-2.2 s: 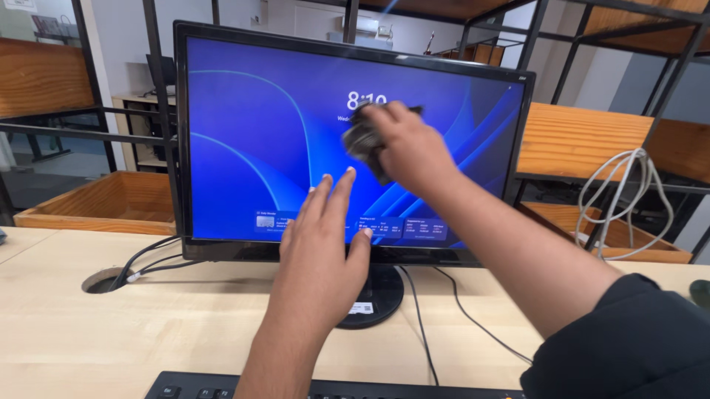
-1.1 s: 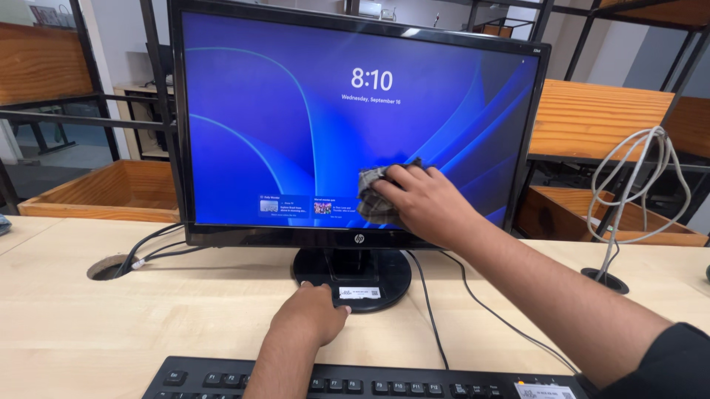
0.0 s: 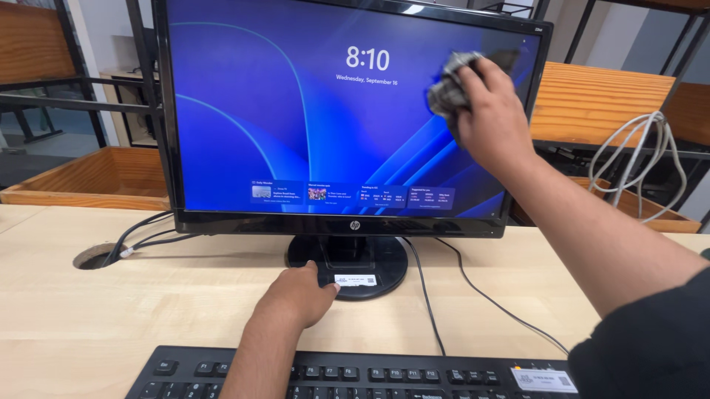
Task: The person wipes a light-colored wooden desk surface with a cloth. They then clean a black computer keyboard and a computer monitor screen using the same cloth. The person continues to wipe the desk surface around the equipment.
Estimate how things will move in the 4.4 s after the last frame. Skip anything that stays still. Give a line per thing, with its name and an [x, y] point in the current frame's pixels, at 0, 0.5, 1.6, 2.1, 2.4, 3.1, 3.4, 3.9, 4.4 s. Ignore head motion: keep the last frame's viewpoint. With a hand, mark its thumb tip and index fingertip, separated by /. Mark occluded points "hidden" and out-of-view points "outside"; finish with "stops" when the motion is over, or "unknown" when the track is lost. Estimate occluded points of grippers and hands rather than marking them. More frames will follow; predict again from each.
grey plaid cloth: [455, 91] [431, 201] [438, 122] [238, 148] [283, 213] [392, 226] [340, 266] [318, 273] [362, 290]
left hand: [331, 285]/[308, 263] [330, 286]/[309, 265] [306, 272]/[289, 260] [297, 269]/[251, 244] [294, 270]/[249, 246] [294, 271]/[257, 244] [291, 271]/[258, 244] [295, 273]/[259, 245] [297, 270]/[262, 244]
right hand: [467, 111]/[464, 66] [448, 211]/[433, 178] [443, 134]/[453, 89] [263, 170]/[226, 142] [304, 225]/[276, 210] [413, 241]/[386, 210] [366, 271]/[333, 253] [333, 276]/[316, 254] [379, 285]/[382, 288]

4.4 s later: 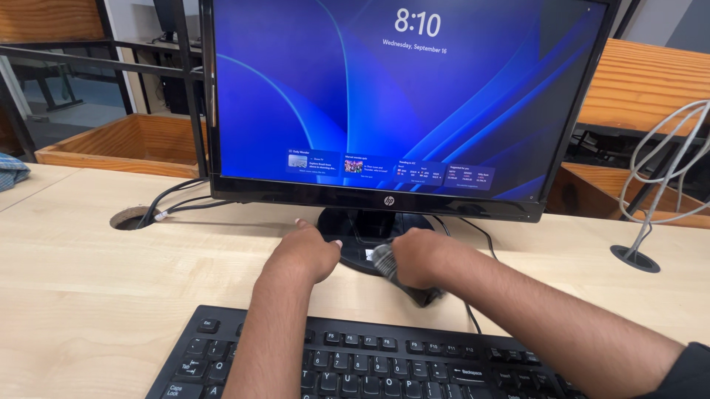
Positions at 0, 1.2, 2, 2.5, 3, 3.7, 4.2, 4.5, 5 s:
grey plaid cloth: [394, 269] [332, 236] [423, 301] [352, 392] [283, 366] [241, 378] [358, 330] [414, 330] [303, 368]
left hand: [332, 245]/[296, 218] [317, 250]/[293, 215] [306, 250]/[275, 214] [273, 315]/[252, 279] [242, 313]/[218, 282] [214, 287]/[208, 282] [226, 292]/[214, 289] [227, 292]/[217, 290] [237, 293]/[230, 286]
right hand: [413, 265]/[414, 269] [341, 242]/[324, 230] [421, 290]/[391, 265] [370, 384]/[338, 346] [288, 390]/[259, 355] outside [370, 334]/[364, 306] [421, 335]/[425, 308] [309, 393]/[292, 345]

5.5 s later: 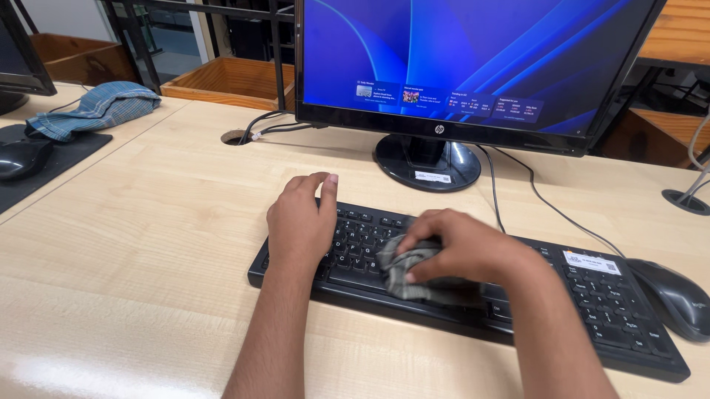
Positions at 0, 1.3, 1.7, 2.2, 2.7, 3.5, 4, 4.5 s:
grey plaid cloth: [413, 272] [487, 242] [453, 255] [398, 291] [467, 250] [449, 264] [475, 287] [446, 260]
left hand: [331, 176]/[326, 181] [375, 193]/[367, 194] [374, 193]/[366, 195] [374, 192]/[367, 195] stops
right hand: [403, 281]/[401, 254] [481, 236]/[493, 221] [437, 245]/[438, 221] [376, 294]/[373, 263] [459, 244]/[460, 218] [431, 259]/[431, 231] [455, 278]/[455, 247] [430, 252]/[429, 225]

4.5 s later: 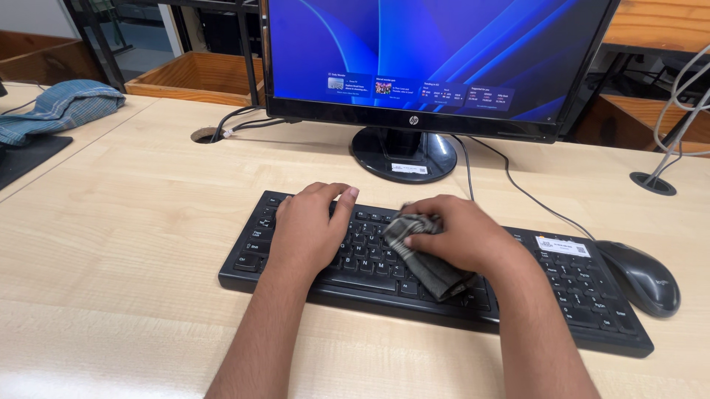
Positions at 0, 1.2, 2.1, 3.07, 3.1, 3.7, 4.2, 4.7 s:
grey plaid cloth: [422, 250] [404, 241] [498, 231] [543, 237] [541, 234] [591, 299] [515, 305] [558, 318]
left hand: [350, 190]/[345, 193] [351, 190]/[343, 193] [381, 202]/[371, 201] [529, 222]/[505, 220] [527, 222]/[504, 220] [516, 223]/[496, 223] [464, 248]/[446, 236] [436, 249]/[422, 238]
right hand: [406, 243]/[405, 216] [398, 244]/[395, 218] [503, 236]/[497, 215] [560, 247]/[545, 224] [557, 243]/[542, 220] [591, 310]/[588, 285] [507, 339]/[485, 301] [555, 343]/[552, 307]

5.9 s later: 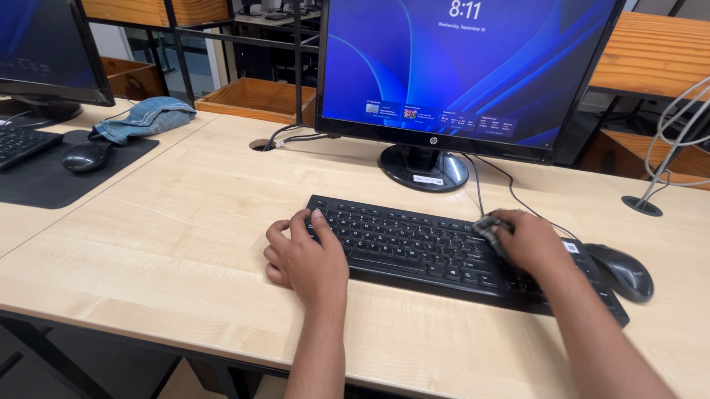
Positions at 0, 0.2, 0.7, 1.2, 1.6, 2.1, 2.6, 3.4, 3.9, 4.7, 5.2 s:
grey plaid cloth: [490, 232] [489, 227] [405, 222] [277, 211] [307, 204] [400, 221] [436, 235] [405, 276] [535, 305] [515, 223] [553, 261]
left hand: [317, 218]/[311, 220] [319, 218]/[311, 220] [315, 214]/[304, 211] [309, 210]/[283, 197] [322, 212]/[290, 205] [320, 212]/[292, 206] [359, 215]/[340, 203] [376, 221]/[369, 207] [386, 227]/[380, 214] [529, 246]/[528, 231] [499, 249]/[498, 237]
right hand: [491, 228]/[491, 217] [489, 223]/[491, 213] [414, 219]/[407, 207] [275, 232]/[272, 231] [305, 200]/[303, 192] [399, 218]/[395, 205] [432, 238]/[429, 227] [414, 309]/[398, 288] [544, 334]/[532, 312] [510, 264]/[501, 248] [559, 263]/[562, 251]

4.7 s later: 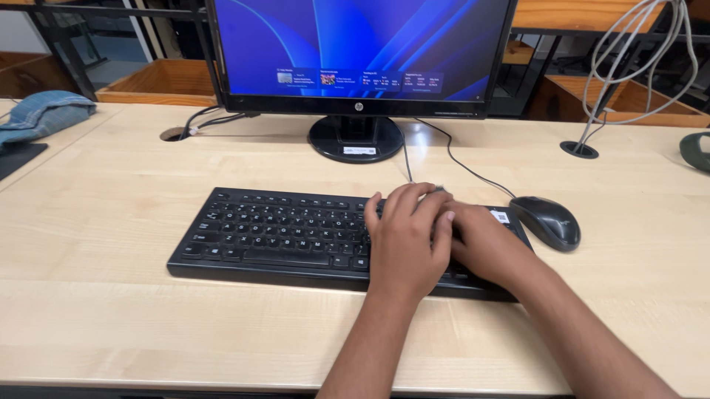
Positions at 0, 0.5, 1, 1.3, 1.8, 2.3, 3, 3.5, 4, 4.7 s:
grey plaid cloth: [440, 191] [486, 225] [500, 213] [489, 215] [508, 257] [450, 272] [471, 270] [499, 264] [426, 200] [475, 208]
left hand: [446, 214]/[446, 198] [419, 222]/[419, 208] [421, 222]/[422, 211] [423, 223]/[422, 211] [423, 220]/[422, 211] [429, 217]/[423, 204] [424, 215]/[421, 207] stops
right hand: [439, 235]/[431, 218] [490, 226]/[494, 213] [500, 209]/[505, 199] [495, 214]/[498, 199] [516, 265]/[520, 250] [446, 296]/[430, 270] [470, 282]/[457, 254] [496, 273]/[494, 251] [412, 238]/[403, 231] [475, 207]/[477, 194]

